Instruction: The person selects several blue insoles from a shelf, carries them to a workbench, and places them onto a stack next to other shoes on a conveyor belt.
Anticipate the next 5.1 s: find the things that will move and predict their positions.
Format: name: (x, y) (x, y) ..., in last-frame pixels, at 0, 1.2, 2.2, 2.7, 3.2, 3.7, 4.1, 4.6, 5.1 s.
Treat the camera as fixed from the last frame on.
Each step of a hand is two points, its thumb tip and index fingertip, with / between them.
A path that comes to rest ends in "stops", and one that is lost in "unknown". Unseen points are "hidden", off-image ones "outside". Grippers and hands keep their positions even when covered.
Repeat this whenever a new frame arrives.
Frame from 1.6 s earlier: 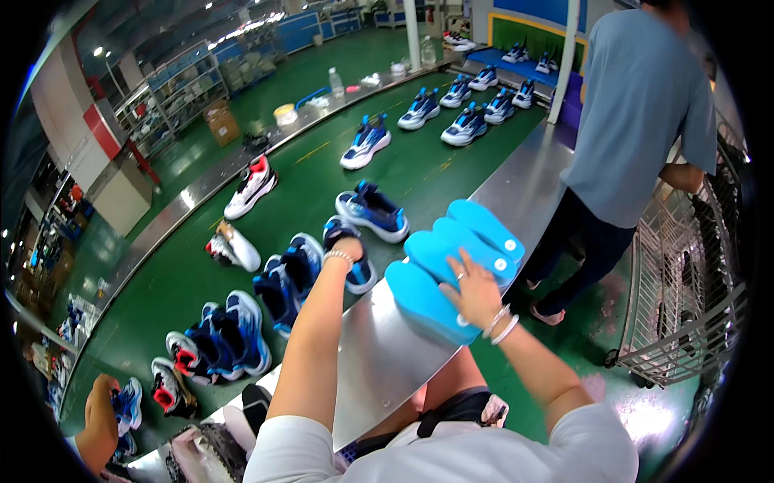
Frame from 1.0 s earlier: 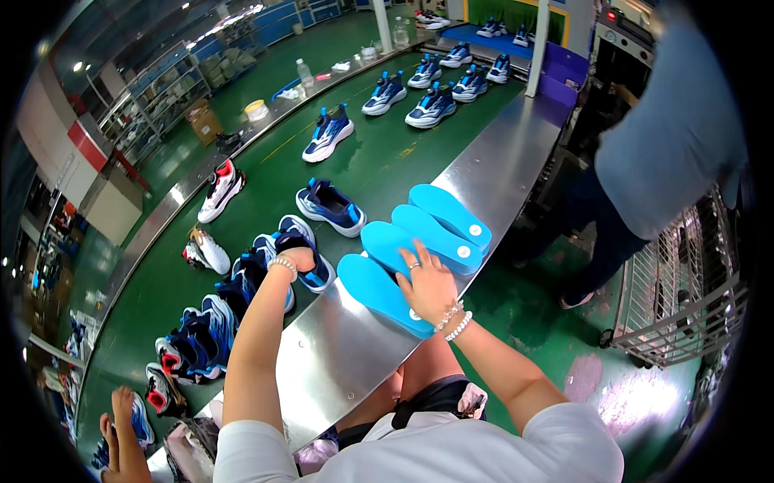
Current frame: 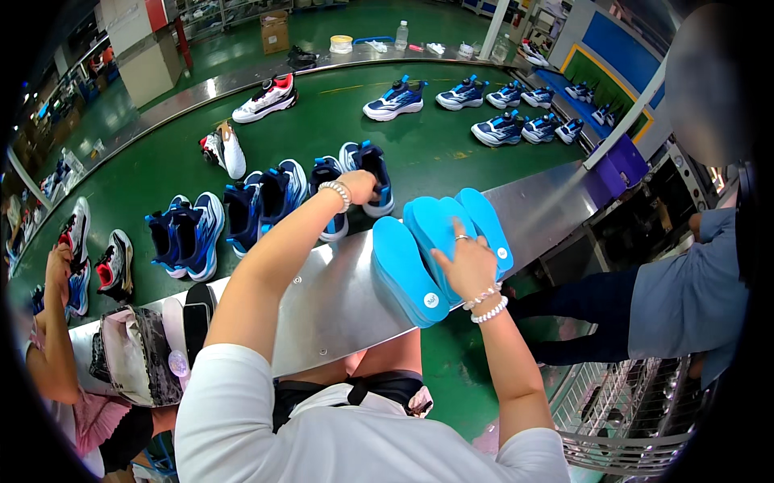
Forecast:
navy and blue sneaker: (369, 175) (370, 189) (351, 190) (351, 188) (359, 188) (353, 189) (358, 182) stops
left hand: (378, 199)/(369, 192) (354, 174)/(352, 173) (360, 178)/(356, 174) (349, 203)/(346, 203) (358, 156)/(360, 161) (350, 157)/(354, 161) (128, 310)/(130, 325) (184, 295)/(169, 286) (350, 216)/(339, 189)
right hand: (438, 253)/(458, 220) (356, 175)/(364, 181) (422, 259)/(442, 233) (433, 257)/(452, 234) (441, 252)/(460, 231) unknown

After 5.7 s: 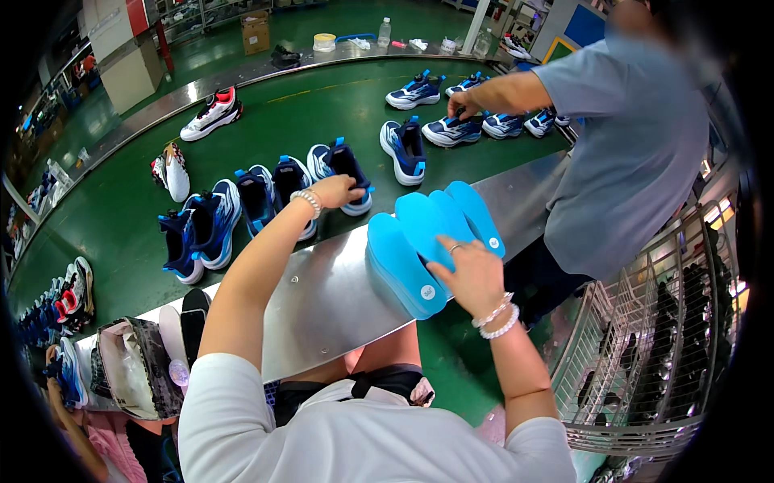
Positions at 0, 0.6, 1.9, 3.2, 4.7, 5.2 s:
navy and blue sneaker: (341, 176) (343, 192) (345, 192) (339, 181) stops
navy and blue sneaker: (404, 150) (404, 150) (404, 150) (393, 155) (367, 179) (365, 178)
light blue insole: (427, 229) (350, 176) hidden hidden hidden hidden
light blue insole: hidden hidden (449, 229) (442, 211) hidden hidden
left hand: (362, 193)/(350, 191) (334, 161)/(327, 150) (330, 167)/(323, 154) (413, 174)/(399, 168) (358, 171)/(355, 171) (355, 173)/(353, 171)
right hand: (436, 267)/(446, 241) (370, 184)/(371, 182) (345, 189)/(343, 186) (439, 234)/(449, 211) (362, 175)/(365, 180) (350, 178)/(354, 179)

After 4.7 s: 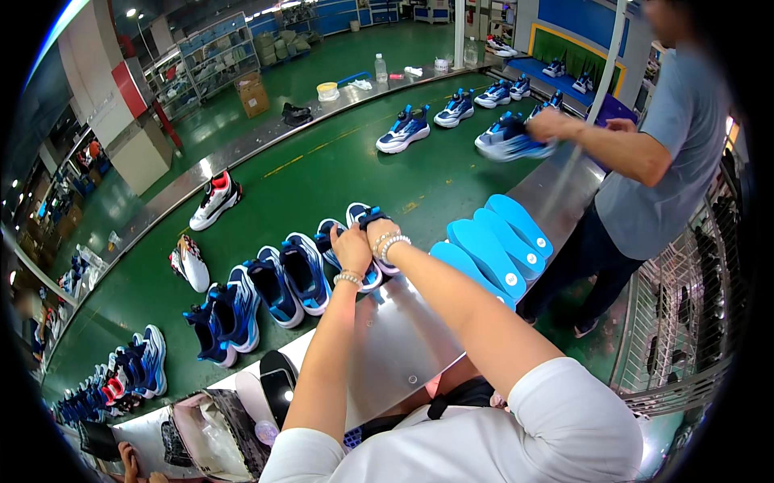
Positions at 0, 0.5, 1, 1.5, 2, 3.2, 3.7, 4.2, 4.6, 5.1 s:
left hand: (361, 230)/(360, 230) (359, 232)/(358, 230) (384, 228)/(384, 230) (377, 243)/(375, 236) (375, 247)/(369, 242) (353, 207)/(356, 208) (346, 207)/(350, 209) (369, 208)/(362, 217) (193, 399)/(188, 407) (237, 453)/(235, 455)
right hand: (367, 232)/(373, 235) (358, 235)/(364, 233) (479, 260)/(484, 237) (477, 266)/(485, 242) (482, 261)/(489, 238) (492, 251)/(497, 230) (496, 248)/(501, 226) (500, 242)/(503, 221) (507, 240)/(506, 221) (396, 394)/(364, 387)

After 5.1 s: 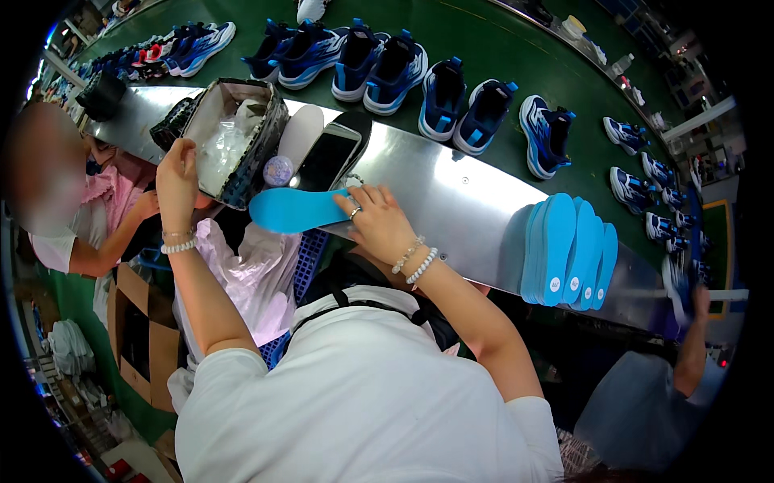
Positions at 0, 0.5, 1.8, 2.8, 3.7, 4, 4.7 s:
light blue insole: (305, 209) (368, 189) (535, 279) (517, 259) (532, 258) (539, 260) (616, 270)
left hand: (192, 146)/(189, 148) (269, 163)/(261, 137) (510, 268)/(516, 259) (503, 245)/(505, 233) (512, 252)/(510, 243) (517, 265)/(515, 244) (487, 228)/(487, 228)
right hand: (354, 232)/(341, 196) (392, 245)/(412, 209) (523, 283)/(547, 267) (560, 266)/(581, 254) (509, 285)/(536, 262) (507, 300)/(545, 276) (589, 286)/(610, 276)

